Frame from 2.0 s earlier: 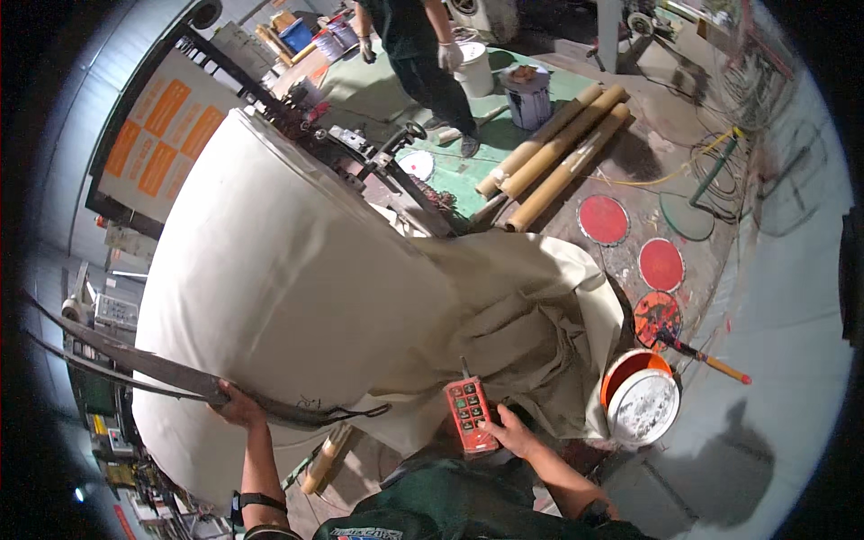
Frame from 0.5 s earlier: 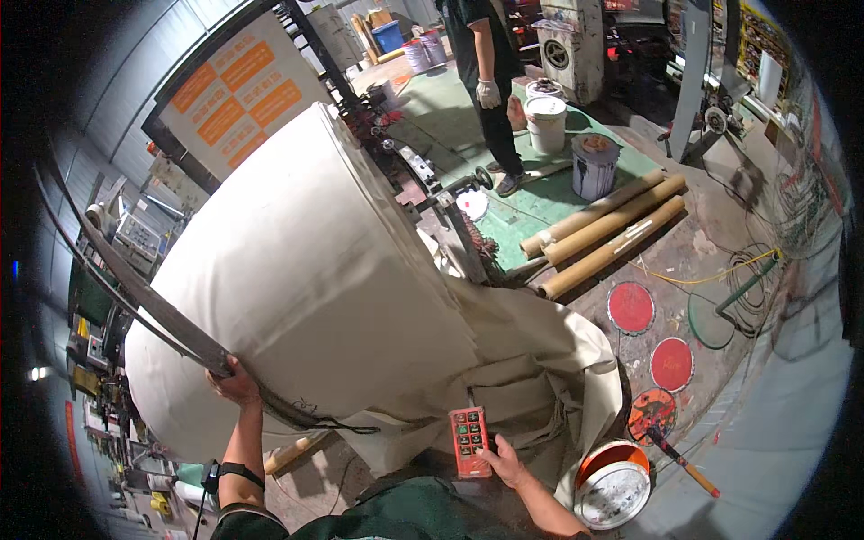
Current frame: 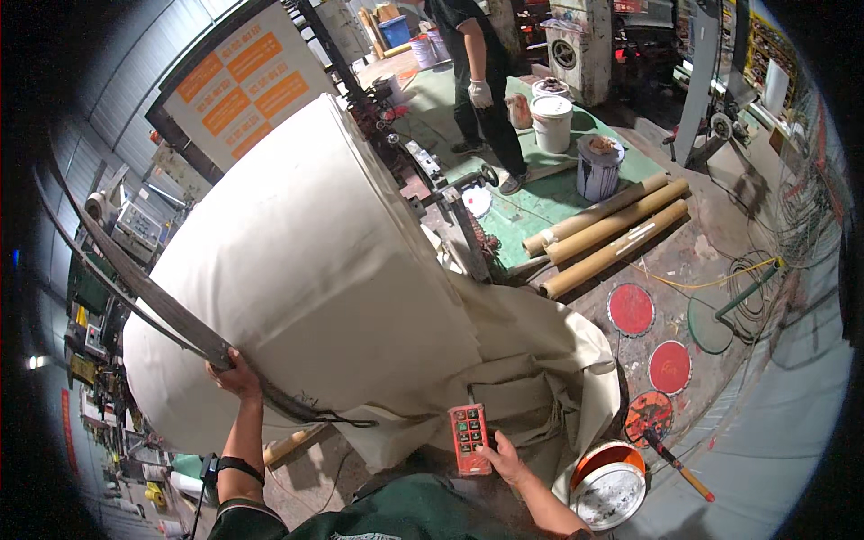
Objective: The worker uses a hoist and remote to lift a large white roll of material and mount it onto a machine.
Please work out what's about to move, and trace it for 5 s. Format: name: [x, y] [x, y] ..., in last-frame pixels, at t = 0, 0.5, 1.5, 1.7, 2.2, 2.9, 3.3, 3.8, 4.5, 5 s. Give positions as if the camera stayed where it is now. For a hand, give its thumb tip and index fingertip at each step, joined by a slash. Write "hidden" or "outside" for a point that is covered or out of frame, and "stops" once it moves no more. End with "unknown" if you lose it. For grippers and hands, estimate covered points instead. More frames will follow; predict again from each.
red hoist remote control: [470, 439] [471, 439] [471, 441] [473, 441] [469, 443] [465, 446] [470, 451] [434, 467] [360, 493] [290, 477]
grey lifting sling with metal hooks: [173, 317] [176, 317] [178, 314] [178, 314] [176, 314] [171, 309] [177, 300] [195, 315] [149, 352] [100, 337]
left hand: [232, 348]/[214, 350] [232, 348]/[215, 350] [232, 347]/[215, 349] [234, 345]/[215, 347] [233, 345]/[212, 349] [231, 345]/[211, 349] [239, 336]/[213, 341] [235, 345]/[221, 343] [174, 386]/[181, 379] [161, 410]/[158, 404]
right hand: [479, 449]/[487, 433] [479, 450]/[488, 434] [479, 451]/[490, 435] [480, 450]/[490, 434] [476, 452]/[480, 440] [473, 457]/[482, 441] [478, 461]/[489, 444] [441, 475]/[440, 462] [363, 502]/[366, 486] [329, 496]/[333, 474]

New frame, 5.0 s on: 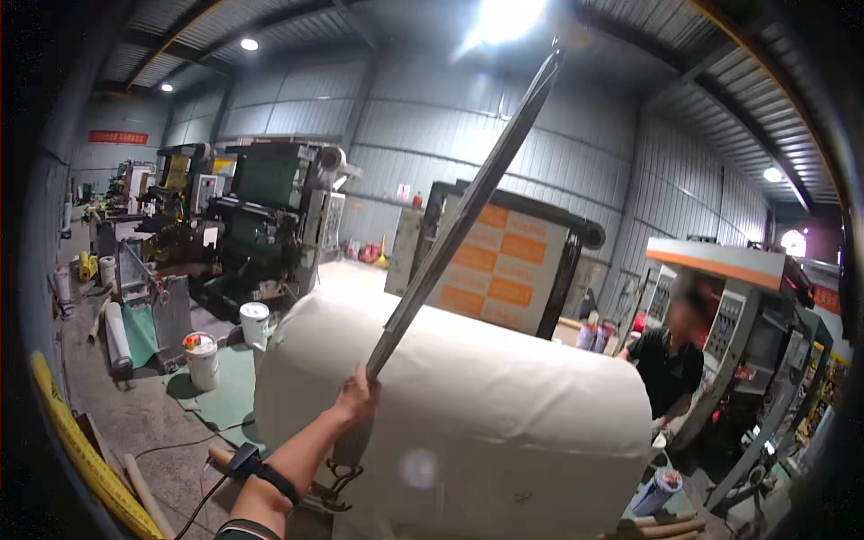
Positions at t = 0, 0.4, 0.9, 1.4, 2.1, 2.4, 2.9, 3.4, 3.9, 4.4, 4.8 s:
red hoist remote control: [446, 539] [440, 486] [474, 420] [473, 410] [467, 434] [462, 433] [436, 392] [406, 423] [406, 440] [393, 446] [380, 473]
grey lifting sling with metal hooks: [425, 283] [417, 272] [431, 315] [434, 299] [461, 235] [432, 246] [387, 336] [392, 372] [400, 388] [386, 394] [346, 386]
left hand: [379, 383]/[371, 373] [384, 356]/[384, 362] [438, 349]/[434, 347] [431, 334]/[428, 329] [399, 360]/[395, 354] [381, 368]/[371, 360] [385, 388]/[369, 384] [374, 421]/[372, 420] [378, 435]/[375, 434] [366, 444]/[364, 447] [318, 452]/[316, 451]
right hand: outside [450, 500]/[442, 483] [486, 428]/[480, 414] [486, 415]/[482, 406] [479, 431]/[473, 432] [475, 432]/[465, 430] [449, 389]/[441, 387] [419, 417]/[413, 416] [418, 430]/[413, 429] [404, 439]/[401, 438] [382, 465]/[384, 463]

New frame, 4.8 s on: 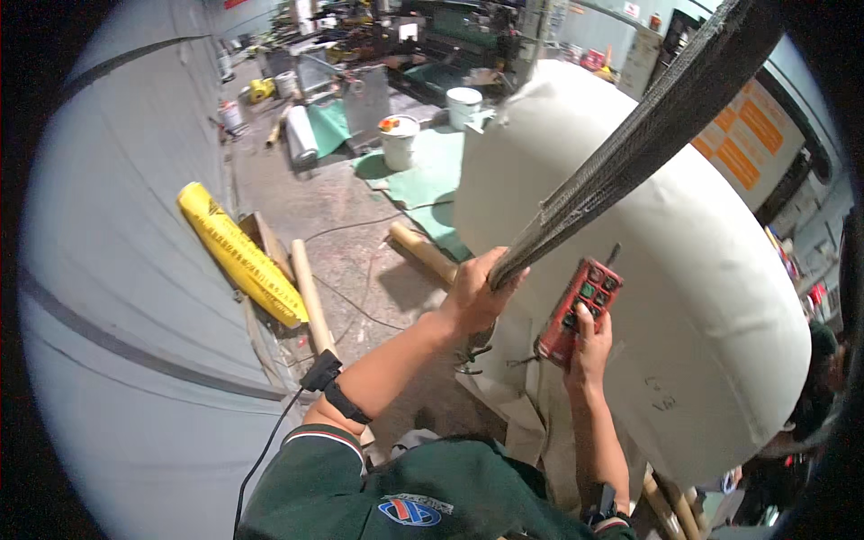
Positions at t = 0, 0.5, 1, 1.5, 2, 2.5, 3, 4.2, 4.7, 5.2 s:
red hoist remote control: [579, 313] [534, 330] [486, 316] [449, 297] [410, 231] [354, 90] [315, 89] [325, 69] [323, 69] [293, 60]
grey lifting sling with metal hooks: [587, 196] [482, 112] [400, 92] [333, 67] [314, 44] [326, 58] [325, 52] outside outside [277, 48]
left hand: [526, 269]/[521, 266] [430, 217]/[426, 204] [359, 173]/[357, 169] [315, 130]/[312, 130] [299, 99]/[298, 102] [316, 78]/[315, 84] [307, 73]/[310, 74] [316, 62]/[316, 68] [315, 62]/[318, 62] [289, 59]/[292, 64]
right hand: [586, 305]/[588, 301] [535, 324]/[537, 324] [485, 310]/[489, 311] [446, 293]/[452, 295] [407, 226]/[415, 230] [351, 85]/[356, 90] [314, 79]/[320, 83] [324, 63]/[325, 69] [322, 63]/[325, 69] [294, 56]/[299, 60]

